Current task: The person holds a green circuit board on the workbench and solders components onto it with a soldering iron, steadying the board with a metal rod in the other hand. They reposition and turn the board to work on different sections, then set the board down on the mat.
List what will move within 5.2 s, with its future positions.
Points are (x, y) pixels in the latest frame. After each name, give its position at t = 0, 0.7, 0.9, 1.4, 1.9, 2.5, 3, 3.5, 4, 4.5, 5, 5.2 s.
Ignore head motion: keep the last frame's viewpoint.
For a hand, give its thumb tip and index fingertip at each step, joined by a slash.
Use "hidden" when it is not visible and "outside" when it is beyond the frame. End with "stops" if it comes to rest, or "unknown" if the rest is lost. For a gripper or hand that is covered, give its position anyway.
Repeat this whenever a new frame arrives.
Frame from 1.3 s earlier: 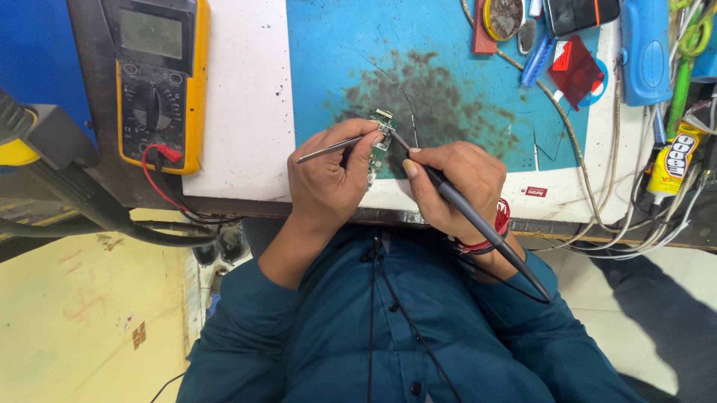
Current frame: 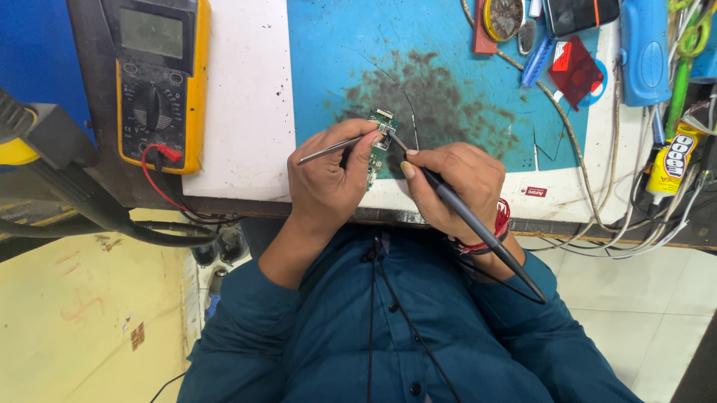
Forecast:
gray soldering iron: (456, 203) (454, 202) (455, 202) (458, 201) (462, 200) (476, 184) (470, 187) (467, 183) (476, 177) (486, 185) (476, 195) (477, 197)
slim metal tweezers: (334, 147) (333, 146) (334, 146) (333, 146) (332, 146) (328, 140) (329, 140) (329, 144) (335, 147) (316, 162) (325, 141) (323, 140)
right hand: (408, 165)/(413, 156) (407, 165)/(412, 156) (406, 166)/(411, 157) (407, 165)/(413, 156) (411, 163)/(417, 156) (417, 156)/(425, 146) (414, 157)/(422, 151) (416, 153)/(425, 142) (427, 146)/(430, 139) (438, 149)/(440, 153) (426, 155)/(432, 159) (425, 158)/(430, 159)

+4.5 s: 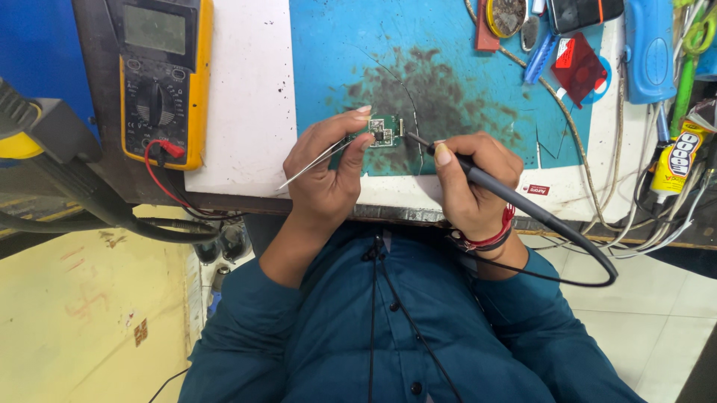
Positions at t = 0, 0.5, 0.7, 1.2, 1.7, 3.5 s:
gray soldering iron: (490, 184) (479, 194) (480, 196) (463, 198) (464, 197) (475, 192)
slim metal tweezers: (318, 160) (327, 139) (326, 138) (327, 139) (326, 140) hidden
right hand: (441, 147)/(443, 151) (429, 153)/(435, 157) (428, 156)/(433, 158) (408, 164)/(415, 155) (411, 163)/(418, 156) (430, 143)/(435, 119)

